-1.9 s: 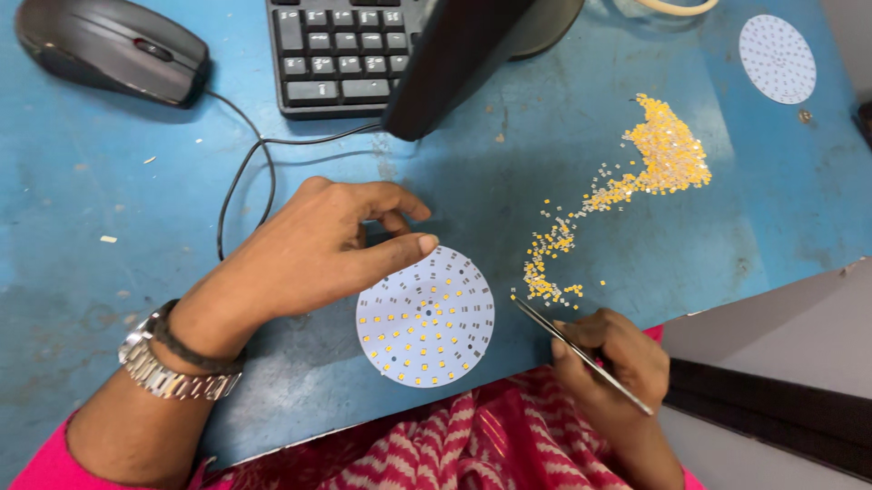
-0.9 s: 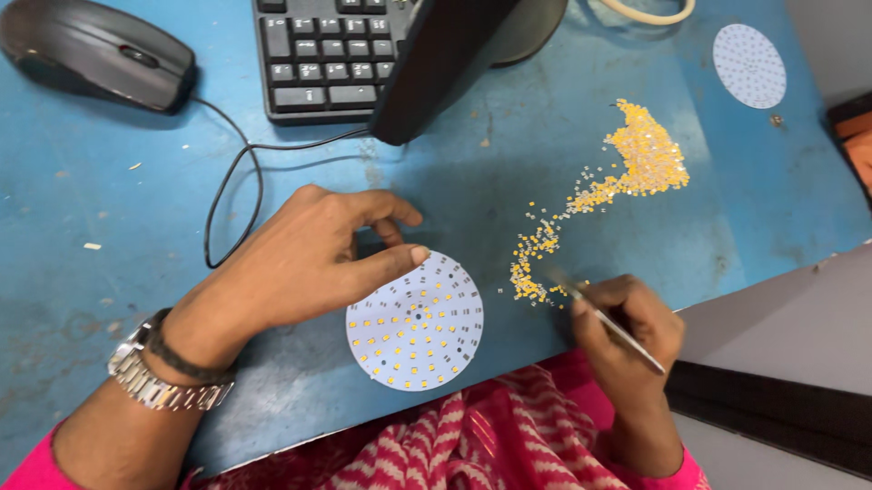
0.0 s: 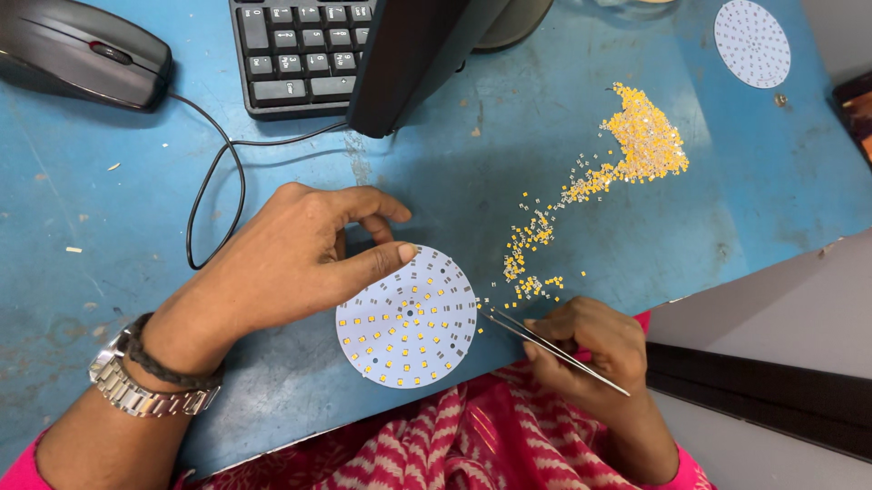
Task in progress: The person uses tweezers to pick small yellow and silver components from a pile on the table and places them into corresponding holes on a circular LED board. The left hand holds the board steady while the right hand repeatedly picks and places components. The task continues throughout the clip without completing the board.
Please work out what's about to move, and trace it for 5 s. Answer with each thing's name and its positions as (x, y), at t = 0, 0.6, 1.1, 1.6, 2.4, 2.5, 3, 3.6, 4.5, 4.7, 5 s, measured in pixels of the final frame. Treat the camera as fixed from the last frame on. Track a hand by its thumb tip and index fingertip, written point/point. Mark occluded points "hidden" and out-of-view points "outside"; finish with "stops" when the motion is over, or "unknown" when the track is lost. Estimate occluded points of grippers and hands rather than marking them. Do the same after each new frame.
metal tweezers: (559, 353) (565, 347) (571, 345) (563, 350) (573, 315) (565, 317) (533, 305) (589, 323) (589, 318) (583, 320) (565, 306)
right hand: (530, 339)/(543, 328) (531, 335)/(549, 330) (535, 332)/(552, 328) (529, 342)/(548, 334) (538, 316)/(550, 308) (529, 322)/(541, 310) (509, 321)/(505, 301) (560, 330)/(570, 313) (557, 323)/(566, 308) (555, 325)/(567, 310) (540, 317)/(546, 301)

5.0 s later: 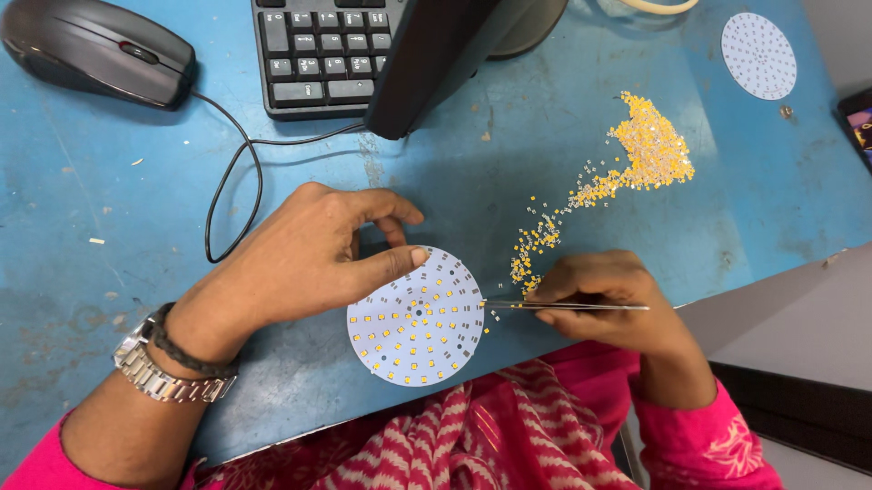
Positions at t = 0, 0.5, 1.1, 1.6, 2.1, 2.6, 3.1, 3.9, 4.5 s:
metal tweezers: (567, 306) (550, 305) (601, 317) (600, 308) (561, 299) (607, 316) (605, 316) (563, 332) (566, 324)
right hand: (542, 316)/(548, 301) (532, 318)/(531, 301) (571, 321)/(584, 308) (569, 313)/(581, 303) (536, 310)/(539, 297) (581, 321)/(594, 308) (578, 321)/(590, 308) (532, 337)/(549, 326) (541, 327)/(547, 312)

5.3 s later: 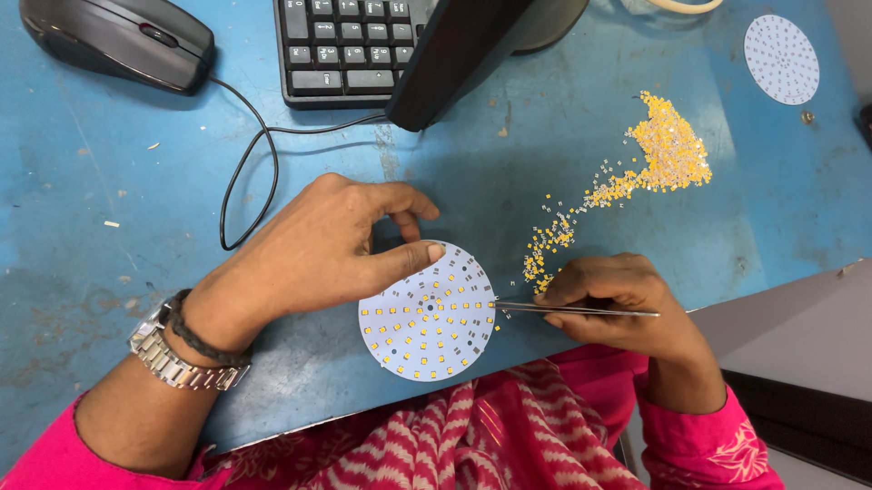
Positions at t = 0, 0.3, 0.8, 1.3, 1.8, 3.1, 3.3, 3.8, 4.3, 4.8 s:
metal tweezers: (574, 309) (584, 310) (596, 360) (587, 362) (580, 364) (577, 325) (634, 302) (628, 318) (625, 330) (622, 333)
right hand: (550, 320)/(562, 307) (559, 320)/(567, 306) (565, 354)/(582, 347) (552, 354)/(568, 346) (545, 360)/(561, 352) (552, 326)/(563, 315) (598, 297)/(611, 299) (598, 310)/(612, 307) (595, 325)/(611, 322) (592, 331)/(608, 324)

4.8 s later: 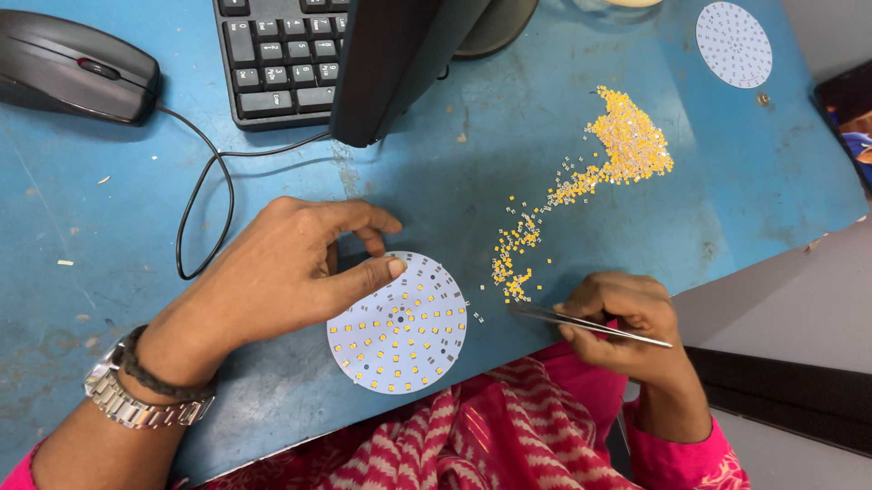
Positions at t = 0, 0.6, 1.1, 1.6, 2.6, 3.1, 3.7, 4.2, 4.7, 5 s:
metal tweezers: (593, 325) (557, 357) (539, 370) (617, 323) (539, 370) (558, 359) (616, 308) (618, 310) (618, 312) (596, 353)
left hand: (392, 270)/(397, 225) (392, 270)/(394, 224) (392, 268)/(389, 230) (391, 271)/(389, 232) (390, 269)/(387, 230) (384, 271)/(389, 225) (396, 273)/(391, 230) (397, 276)/(392, 234) (389, 277)/(389, 237) (387, 282)/(384, 239)
right hand: (563, 326)/(579, 318) (527, 353)/(543, 346) (509, 362)/(523, 355) (589, 311)/(606, 313) (507, 365)/(523, 357) (525, 344)/(543, 344) (589, 299)/(604, 301) (591, 301)/(607, 300) (595, 304)/(609, 305) (554, 337)/(565, 339)

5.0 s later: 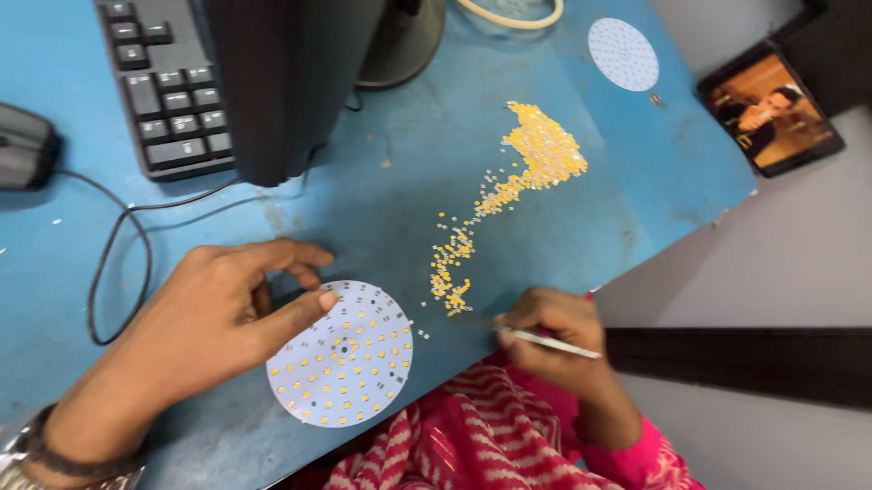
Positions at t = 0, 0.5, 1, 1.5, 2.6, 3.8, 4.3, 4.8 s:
metal tweezers: (542, 340) (488, 389) (463, 436) (455, 438) (535, 336) (482, 412) (503, 400) (493, 404)
round white LED board with yellow chips: (339, 353) (339, 353) (339, 353) (339, 353) (339, 353) (339, 353) (345, 349) (322, 377)
left hand: (332, 303)/(326, 262) (329, 301)/(325, 262) (328, 300)/(321, 260) (328, 300)/(319, 260) (344, 293)/(335, 252) (332, 299)/(324, 259) (332, 299)/(327, 258) (235, 317)/(244, 264)
right hand: (503, 331)/(514, 332) (458, 387)/(470, 378) (435, 414)/(449, 415) (431, 415)/(439, 414) (509, 325)/(528, 323) (451, 405)/(466, 394) (476, 396)/(486, 385) (495, 399)/(493, 416)

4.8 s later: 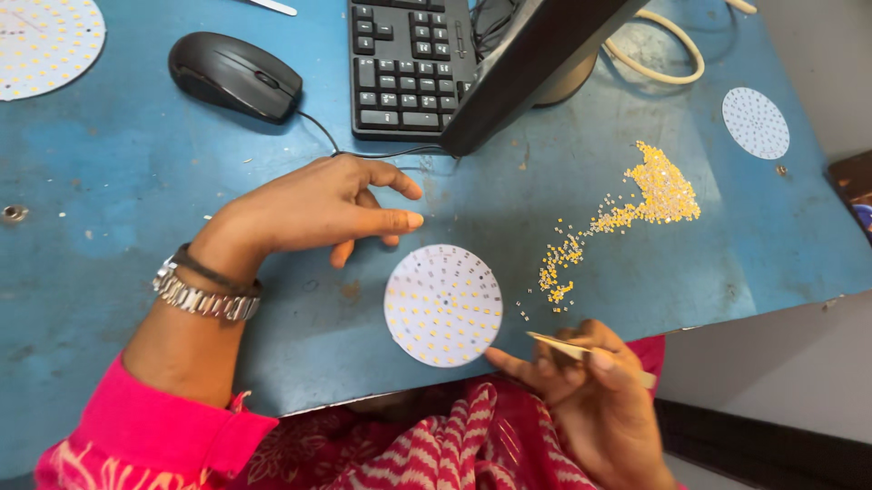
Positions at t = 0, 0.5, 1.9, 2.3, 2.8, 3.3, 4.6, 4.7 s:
metal tweezers: (589, 358) (588, 368) (573, 328) (562, 279) (564, 273) (561, 301) (615, 298) (593, 316)
round white LED board with yellow chips: (443, 305) (420, 311) (432, 286) (437, 281) stops
left hand: (414, 227)/(411, 200) (430, 238)/(431, 208) (450, 223)/(447, 195) (455, 206)/(452, 182) (458, 203)/(453, 179) (463, 213)/(460, 188) (456, 231)/(457, 205) (456, 231)/(458, 205)
right hand: (594, 352)/(585, 371) (579, 368)/(568, 365) (551, 315)/(561, 313) (537, 264)/(553, 259) (541, 257)/(554, 254) (533, 288)/(549, 287) (594, 281)/(608, 282) (579, 295)/(593, 295)

